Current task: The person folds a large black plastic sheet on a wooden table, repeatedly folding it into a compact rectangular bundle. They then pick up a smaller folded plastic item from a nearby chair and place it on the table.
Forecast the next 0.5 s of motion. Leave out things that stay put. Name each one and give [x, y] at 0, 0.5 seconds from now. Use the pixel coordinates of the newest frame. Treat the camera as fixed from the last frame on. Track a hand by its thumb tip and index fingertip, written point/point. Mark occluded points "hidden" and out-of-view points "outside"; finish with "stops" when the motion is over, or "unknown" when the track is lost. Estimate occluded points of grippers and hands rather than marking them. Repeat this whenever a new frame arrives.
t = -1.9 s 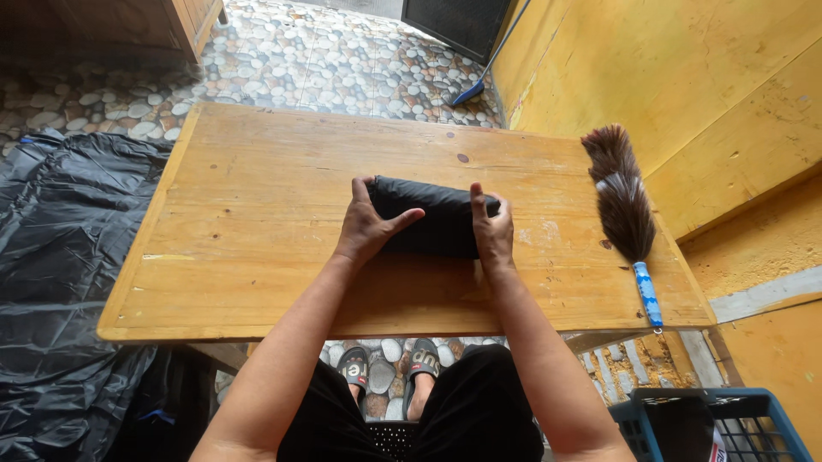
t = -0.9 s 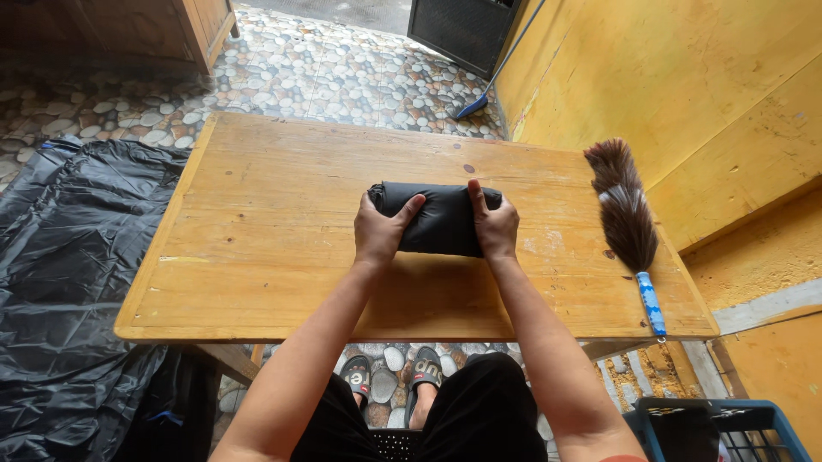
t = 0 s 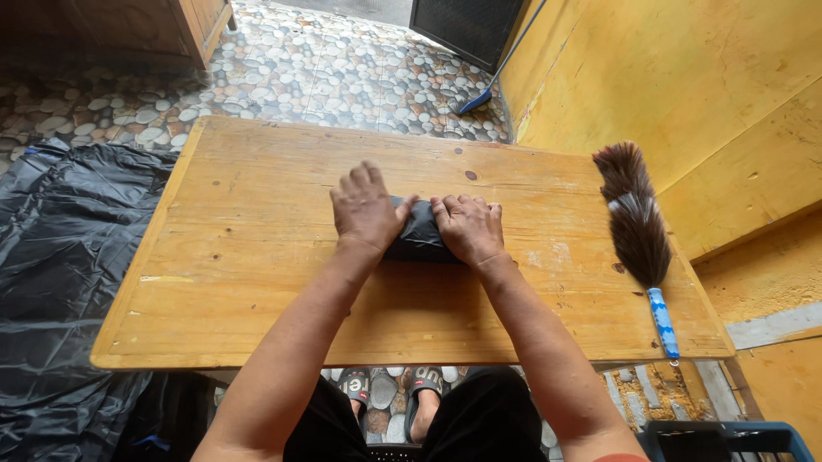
left hand: [421, 189]/[375, 176] [436, 211]/[427, 194]

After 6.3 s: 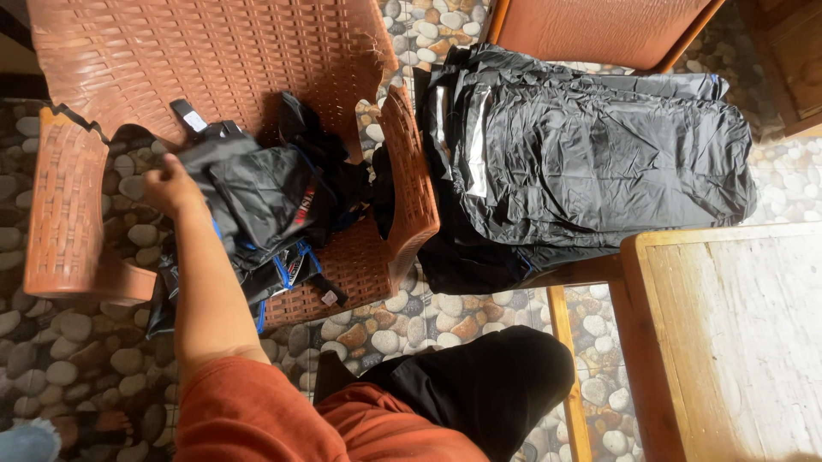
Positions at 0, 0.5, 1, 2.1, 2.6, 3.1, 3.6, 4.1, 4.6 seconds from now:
black pouch with blue zipper: [231, 173] [298, 49] [654, 192] [804, 379] [814, 400] [794, 406] [809, 417] [805, 414] [812, 415]
left hand: [164, 150]/[170, 172] [263, 108]/[260, 103] [542, 180]/[560, 215] outside [796, 461]/[806, 427] outside outside outside outside

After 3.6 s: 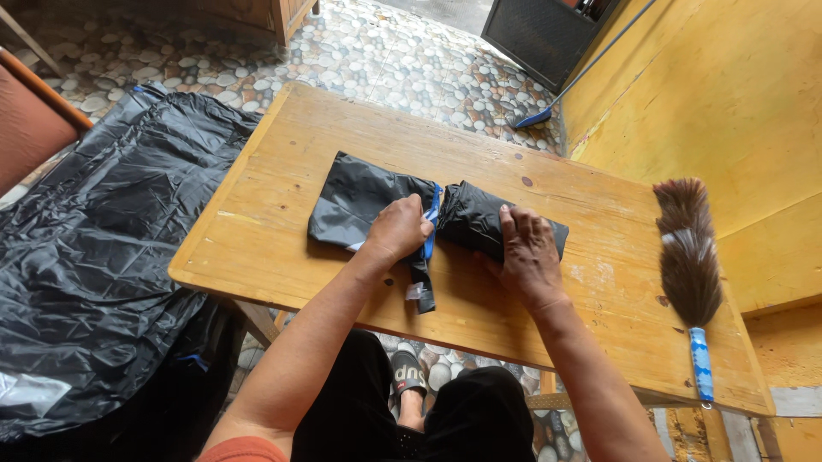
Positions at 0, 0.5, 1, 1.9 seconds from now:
folded black plastic sheet bundle: [498, 225] [504, 227] [503, 227] [503, 243]
black pouch with blue zipper: [370, 209] [373, 207] [374, 204] [384, 196]
left hand: [424, 221]/[415, 219] [419, 206]/[421, 204] [427, 204]/[425, 205] [437, 197]/[437, 196]
right hand: [477, 263]/[501, 209] [468, 251]/[485, 201] [468, 240]/[488, 202] [486, 264]/[484, 231]

